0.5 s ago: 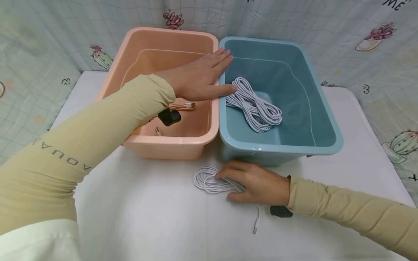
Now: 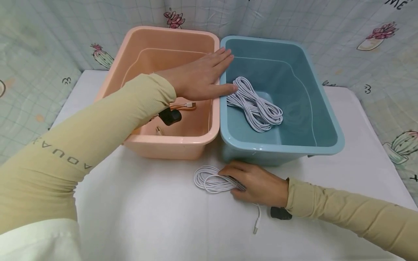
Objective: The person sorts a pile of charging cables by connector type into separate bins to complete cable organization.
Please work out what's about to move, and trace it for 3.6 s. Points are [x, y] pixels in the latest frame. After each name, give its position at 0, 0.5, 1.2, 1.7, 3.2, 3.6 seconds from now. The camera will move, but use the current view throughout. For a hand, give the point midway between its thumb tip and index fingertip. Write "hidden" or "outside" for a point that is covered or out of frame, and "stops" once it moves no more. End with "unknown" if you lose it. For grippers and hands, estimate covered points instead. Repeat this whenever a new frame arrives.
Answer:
coiled white charging cable: [228, 183] [228, 185] [226, 190] [224, 194] [231, 165] [249, 118]
right hand: [224, 184] [224, 186] [222, 192] [222, 196] [237, 168] [255, 122]

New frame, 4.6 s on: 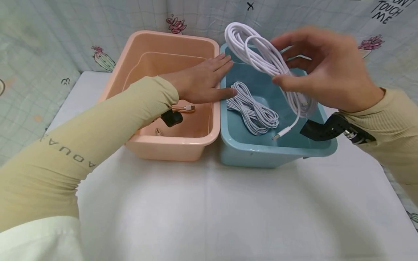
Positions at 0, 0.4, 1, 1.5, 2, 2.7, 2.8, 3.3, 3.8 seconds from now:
coiled white charging cable: [272, 64] [266, 57] [270, 53] [267, 57] [265, 65] [266, 67] [265, 67] [255, 106] [255, 106]
right hand: [274, 64] [270, 55] [271, 48] [266, 52] [265, 59] [264, 63] [264, 63] [263, 60] [265, 58]

